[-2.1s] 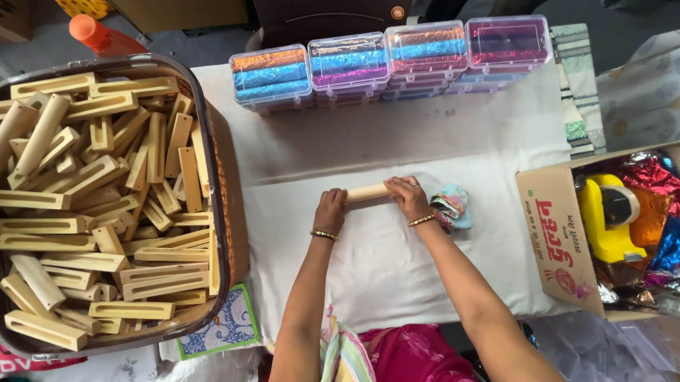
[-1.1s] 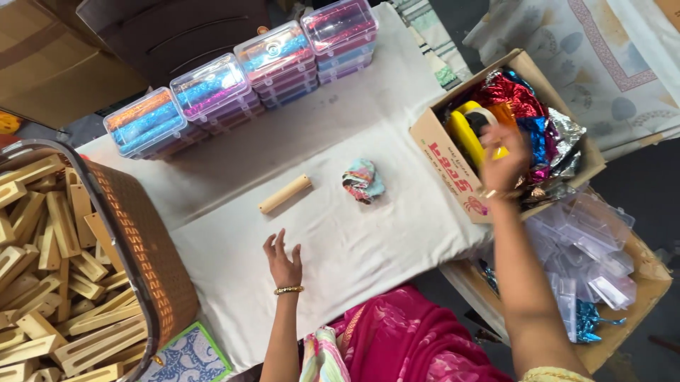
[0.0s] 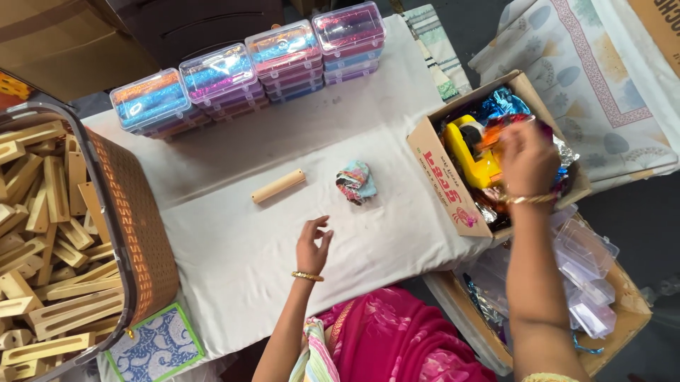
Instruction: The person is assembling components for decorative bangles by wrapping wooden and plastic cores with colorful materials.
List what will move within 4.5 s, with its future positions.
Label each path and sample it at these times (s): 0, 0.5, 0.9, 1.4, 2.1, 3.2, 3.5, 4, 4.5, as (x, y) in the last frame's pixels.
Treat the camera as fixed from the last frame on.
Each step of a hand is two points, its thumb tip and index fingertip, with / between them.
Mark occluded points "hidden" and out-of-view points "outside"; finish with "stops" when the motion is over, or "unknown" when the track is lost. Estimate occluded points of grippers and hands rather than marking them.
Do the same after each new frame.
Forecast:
pale wooden core: (278, 187) (278, 187) (278, 187) (278, 187) (278, 187) (325, 211) (308, 234) (306, 244) (306, 244)
orange foil sheet: (501, 134) (457, 178) (455, 183) (355, 208) (297, 242) (307, 233) (309, 227) (299, 221) (290, 217)
left hand: (331, 233)/(326, 217) (448, 198)/(424, 171) (431, 190)/(412, 167) (340, 221)/(314, 197) (283, 259)/(265, 239) (300, 217)/(301, 202) (283, 217)/(289, 196) (271, 193)/(275, 177) (305, 239)/(301, 232)
right hand: (508, 129)/(509, 134) (456, 175)/(453, 165) (503, 154)/(496, 133) (453, 164)/(451, 153) (314, 223)/(303, 218) (328, 224)/(330, 207) (316, 247)/(316, 228) (318, 242)/(306, 236) (318, 243)/(308, 238)

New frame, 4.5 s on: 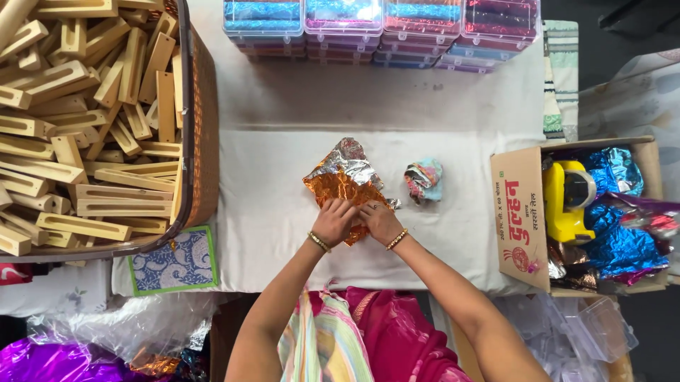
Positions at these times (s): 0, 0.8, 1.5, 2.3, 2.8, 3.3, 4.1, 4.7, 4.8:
pale wooden core: (351, 219) (349, 219) (349, 208) (346, 203) stops
left hand: (352, 214)/(351, 206) (328, 206)/(306, 190) (324, 210)/(304, 196) (325, 205)/(330, 194) (340, 177)/(344, 166) (336, 159)/(338, 148) (329, 229)/(329, 199) (330, 220)/(331, 217) (328, 217)/(328, 214)
right hand: (363, 224)/(357, 214) (366, 216)/(356, 207) (365, 210)/(356, 200) (357, 207)/(347, 197) (358, 210)/(350, 197) (358, 209)/(351, 196) (353, 209)/(348, 198) (358, 208)/(353, 198) (357, 209)/(353, 197)

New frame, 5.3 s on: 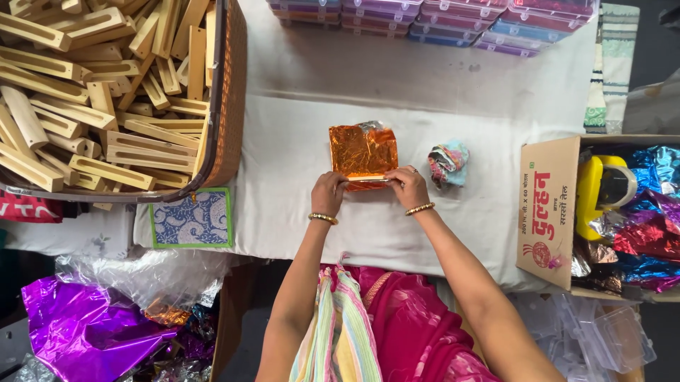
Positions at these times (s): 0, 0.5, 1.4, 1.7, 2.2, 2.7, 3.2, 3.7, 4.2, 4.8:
left hand: (347, 182)/(344, 180) (344, 173)/(342, 171) (355, 182)/(354, 173) (353, 181)/(352, 173) (356, 190)/(352, 174) (349, 182)/(352, 172) (352, 182)/(351, 170) (351, 178)/(350, 166) (349, 171)/(349, 156) (353, 158)/(350, 137)
right hand: (388, 181)/(386, 175) (386, 174)/(396, 160) (379, 173)/(377, 165) (386, 177)/(376, 166) (383, 178)/(381, 169) (380, 175)/(384, 167) (386, 158)/(377, 153) (393, 155)/(373, 146) (378, 168)/(374, 159) (379, 167)/(373, 156)

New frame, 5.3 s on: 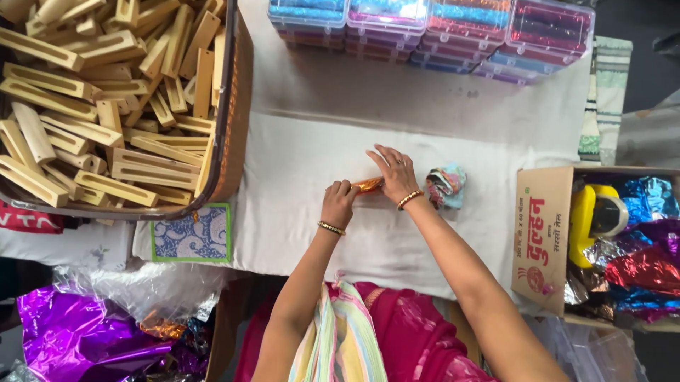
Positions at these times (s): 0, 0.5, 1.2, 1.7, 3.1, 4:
orange foil sheet: (368, 186) (364, 187) (365, 184) (369, 183) (357, 108) (364, 109)
left hand: (350, 196)/(357, 189) (349, 194)/(358, 188) (350, 193)/(357, 182) (352, 192)/(359, 177) (346, 122)/(346, 112) (355, 156)/(355, 134)
right hand: (382, 182)/(372, 157) (382, 185)/(375, 179) (384, 183)/(375, 174) (386, 179)/(379, 172) (400, 201)/(406, 181) (398, 202)/(406, 182)

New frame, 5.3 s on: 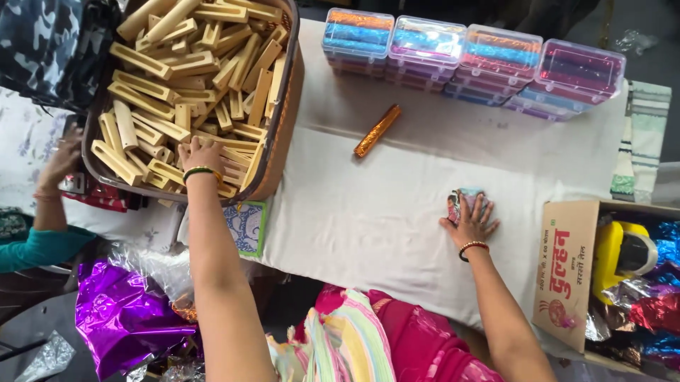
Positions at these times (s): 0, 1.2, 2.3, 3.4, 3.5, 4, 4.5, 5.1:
crumpled light blue patterned cloth: (465, 207) (466, 211) (457, 208) (411, 218) (409, 216) stops
slotted wooden core: hidden (373, 175) (406, 184) stops
slotted wooden core: hidden (376, 185) (408, 192) (422, 207) (422, 206) (420, 202) (419, 198) (416, 199)
left hand: (220, 163)/(223, 139) (365, 190)/(368, 175) (391, 214)/(397, 204) (393, 226)/(396, 205) stops
right hand: (438, 221)/(462, 193) (438, 225)/(462, 199) (447, 222)/(443, 195) (406, 222)/(404, 209) (405, 230)/(399, 214) (407, 226)/(406, 207) (404, 223)/(406, 203) (406, 222)/(401, 208)

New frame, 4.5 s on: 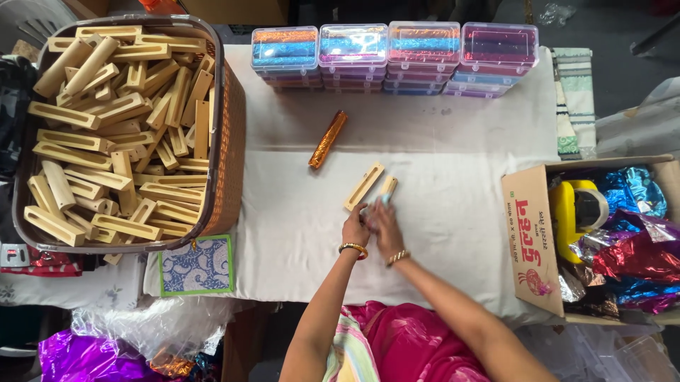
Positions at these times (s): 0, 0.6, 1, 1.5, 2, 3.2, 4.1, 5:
crumpled light blue patterned cloth: (378, 209) (375, 212) (390, 183) (389, 181) (387, 180) (377, 181) (385, 212) (411, 201)
slotted wooden core: (385, 195) (382, 196) (375, 207) (375, 204) (376, 202) (372, 206) (398, 207) (384, 213)
right hand: (375, 223)/(372, 203) (376, 221)/(368, 208) (389, 192)/(379, 175) (387, 197)/(376, 180) (385, 191)/(376, 173) (372, 198)/(370, 180) (366, 229)/(366, 206) (405, 212)/(399, 197)

